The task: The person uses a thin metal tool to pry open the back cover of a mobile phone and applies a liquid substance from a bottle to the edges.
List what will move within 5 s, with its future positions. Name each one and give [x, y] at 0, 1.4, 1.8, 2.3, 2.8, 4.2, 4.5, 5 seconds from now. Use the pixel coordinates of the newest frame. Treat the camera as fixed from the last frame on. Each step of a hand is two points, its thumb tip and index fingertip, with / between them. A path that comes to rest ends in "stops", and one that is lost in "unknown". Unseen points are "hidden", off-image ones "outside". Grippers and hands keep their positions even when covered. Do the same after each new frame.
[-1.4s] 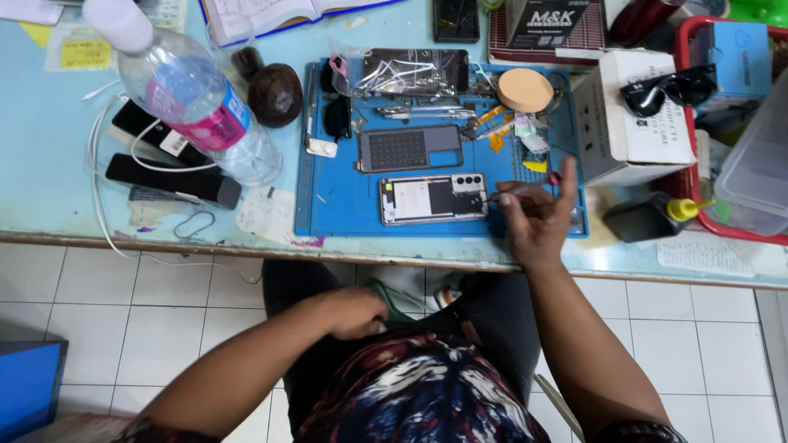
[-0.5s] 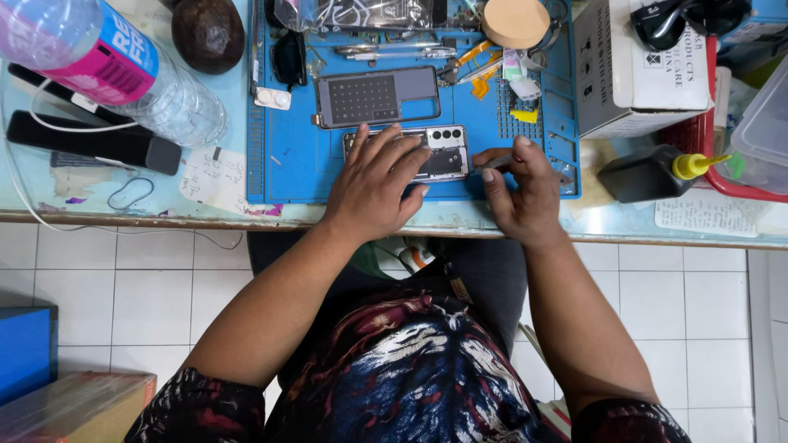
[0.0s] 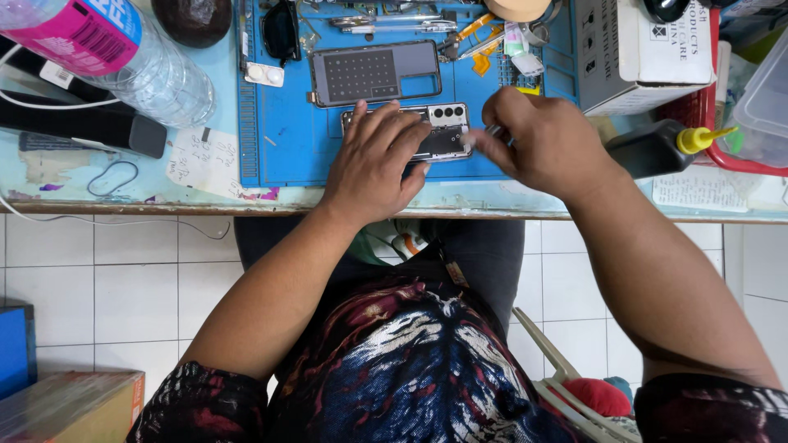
precision screwdriver with red cap: [490, 132] [507, 125] [513, 126] [533, 91] [530, 114] [494, 100] [498, 106] [490, 111]
dark phone cover with dotted panel: [376, 73] [376, 73] [376, 73] [376, 73] [376, 73] [376, 73] [376, 73] [389, 56]
left hand: [425, 169]/[427, 126] [428, 166]/[425, 108] [427, 168]/[423, 111] [472, 119]/[470, 113] [440, 87]/[462, 88] [427, 171]/[418, 110] [423, 179]/[419, 112] [416, 184]/[415, 116]
right hand: [468, 139]/[492, 118] [493, 131]/[500, 106] [494, 137]/[499, 111] [532, 89]/[548, 76] [523, 118]/[532, 83] [479, 108]/[499, 65] [481, 114]/[512, 69] [478, 122]/[506, 72]

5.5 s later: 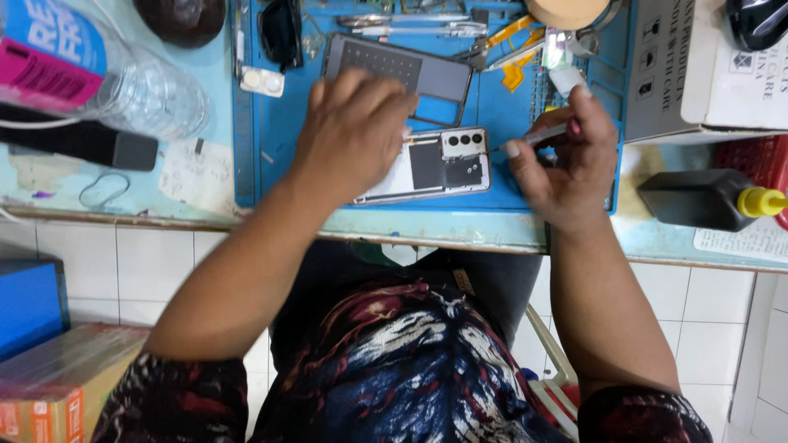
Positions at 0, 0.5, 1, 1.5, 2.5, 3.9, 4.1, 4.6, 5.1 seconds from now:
smartphone with exposed back: [419, 166] [419, 166] [419, 166] [419, 166] [412, 161] [405, 160] stops
precision screwdriver with red cap: [537, 137] [544, 136] [539, 130] [532, 138] [488, 141] [464, 140] [483, 126] [469, 126] [474, 124]
dark phone cover with dotted panel: [398, 80] [385, 73] [371, 62] stops
small silver metal piece: [359, 108] [401, 111] hidden hidden hidden hidden hidden hidden hidden
left hand: [407, 139]/[414, 112] [397, 108]/[398, 103] [451, 142]/[463, 136] [442, 130]/[459, 123] [388, 160]/[397, 150] [389, 158]/[395, 157] [389, 157]/[395, 156] [385, 157]/[391, 155] [382, 154]/[391, 153]
right hand: [511, 146]/[581, 95] [518, 144]/[590, 90] [518, 140]/[585, 90] [509, 145]/[572, 95] [479, 142]/[501, 105] [462, 143]/[468, 99] [459, 142]/[494, 81] [460, 146]/[487, 84] [459, 139]/[488, 75]

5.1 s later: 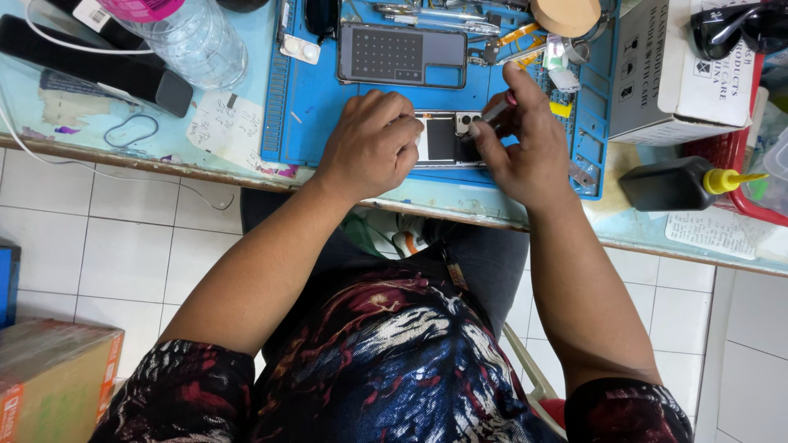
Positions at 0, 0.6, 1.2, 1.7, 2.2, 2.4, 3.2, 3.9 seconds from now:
precision screwdriver with red cap: [492, 113] [509, 114] [504, 119] [501, 124] [497, 125] [492, 127] [503, 115] [500, 145]
left hand: [405, 138]/[416, 136] [422, 146]/[429, 135] [444, 148]/[449, 138] [444, 149]/[449, 139] [444, 147]/[448, 139] [443, 147]/[448, 139] [443, 147]/[448, 137] [442, 163]/[451, 148]
right hand: [475, 129]/[512, 69] [494, 122]/[547, 71] [487, 128]/[538, 83] [485, 131]/[531, 84] [485, 132]/[530, 85] [484, 134]/[513, 88] [496, 125]/[543, 77] [486, 153]/[518, 109]

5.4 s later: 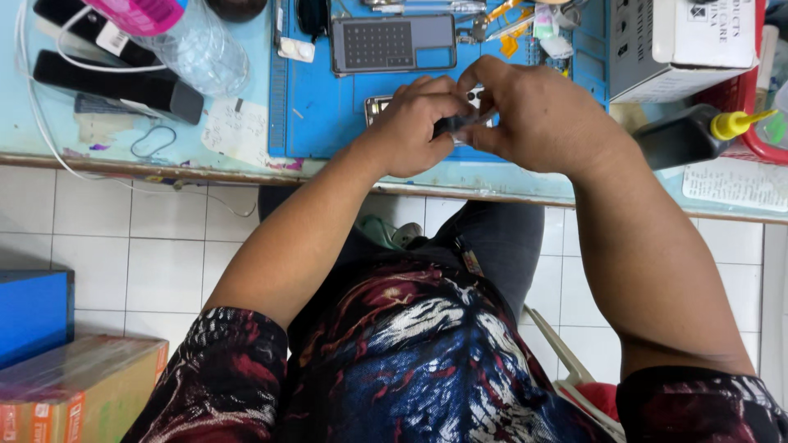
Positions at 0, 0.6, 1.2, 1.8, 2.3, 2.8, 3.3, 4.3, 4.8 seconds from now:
precision screwdriver with red cap: [480, 118] [477, 107] [521, 105] [566, 84] [552, 97] [523, 120] [517, 127] hidden hidden
left hand: [448, 141]/[464, 125] [464, 141]/[452, 124] [449, 144]/[454, 140] [476, 86]/[468, 84] [462, 67]/[478, 68] [458, 134]/[478, 131] [472, 143]/[486, 136] [480, 150]/[488, 136] [483, 150]/[490, 136]
right hand: [473, 130]/[469, 89] [457, 125]/[480, 66] [507, 122]/[563, 69] [549, 93]/[629, 52] [531, 109]/[600, 65] [503, 133]/[553, 90] [498, 135]/[536, 97] [497, 148]/[531, 108] [490, 145]/[534, 97]

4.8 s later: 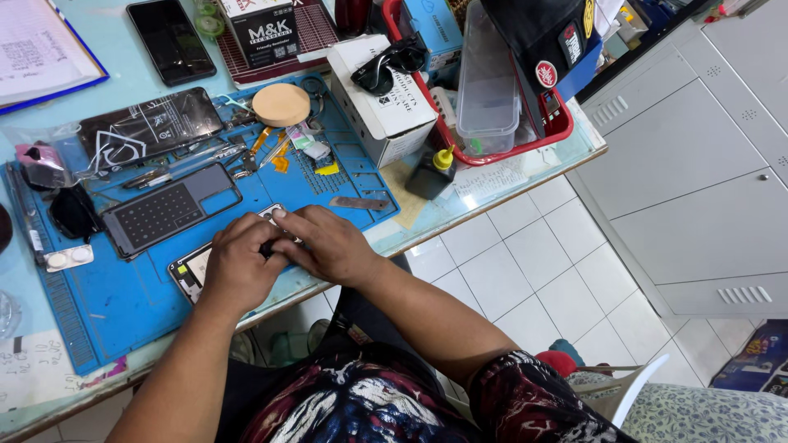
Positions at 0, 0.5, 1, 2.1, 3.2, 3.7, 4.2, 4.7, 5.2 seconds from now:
smartphone with exposed back: [232, 255] [239, 247] [242, 243] [241, 242] [249, 240] [248, 247] [252, 244] stops
precision screwdriver with red cap: hidden [305, 219] [320, 204] [353, 179] [335, 213] [356, 199] [350, 209] stops
left hand: [286, 251]/[283, 239] [279, 252]/[282, 235] [283, 255]/[285, 233] [264, 254]/[229, 219] [265, 270]/[236, 214] [267, 276]/[237, 222] [253, 224]/[259, 209] [266, 211]/[276, 207] [279, 218]/[288, 205]
right hand: [279, 251]/[275, 210] [297, 233]/[298, 185] [307, 225]/[317, 175] [336, 195]/[375, 152] [304, 226]/[324, 208] [353, 209]/[364, 210] [344, 220]/[351, 220] stops

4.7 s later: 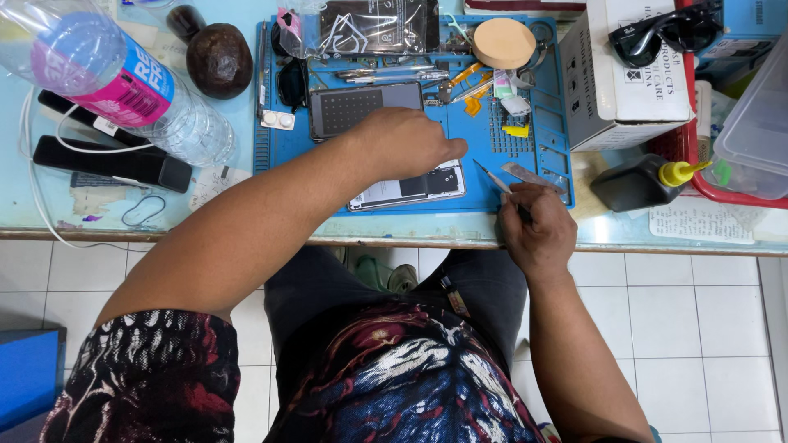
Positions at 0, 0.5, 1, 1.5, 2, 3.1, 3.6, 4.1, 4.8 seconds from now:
smartphone with exposed back: [405, 181] [409, 180] [411, 178] [410, 176] [412, 177] [400, 175] [386, 173] [380, 153] [375, 144]
precision screwdriver with red cap: [502, 187] [504, 187] [504, 187] [501, 184] [494, 177] stops
thin flat metal pry blade: [531, 177] [531, 177] [531, 177] [531, 177] [531, 177] [545, 183] [562, 171] hidden hidden
left hand: [437, 155]/[446, 155] [445, 167]/[458, 158] [444, 169]/[461, 155] [446, 168]/[467, 146] [402, 221]/[392, 153] [397, 194]/[384, 170] [362, 187]/[352, 169] [356, 147]/[344, 119] [349, 134]/[338, 102]
right hand: [506, 197]/[514, 201] [511, 199]/[517, 200] [510, 199]/[517, 199] [509, 198]/[517, 199] [501, 194]/[507, 187] [553, 193]/[563, 180] [560, 198]/[570, 185] [518, 208]/[515, 194] [476, 176]/[480, 163]

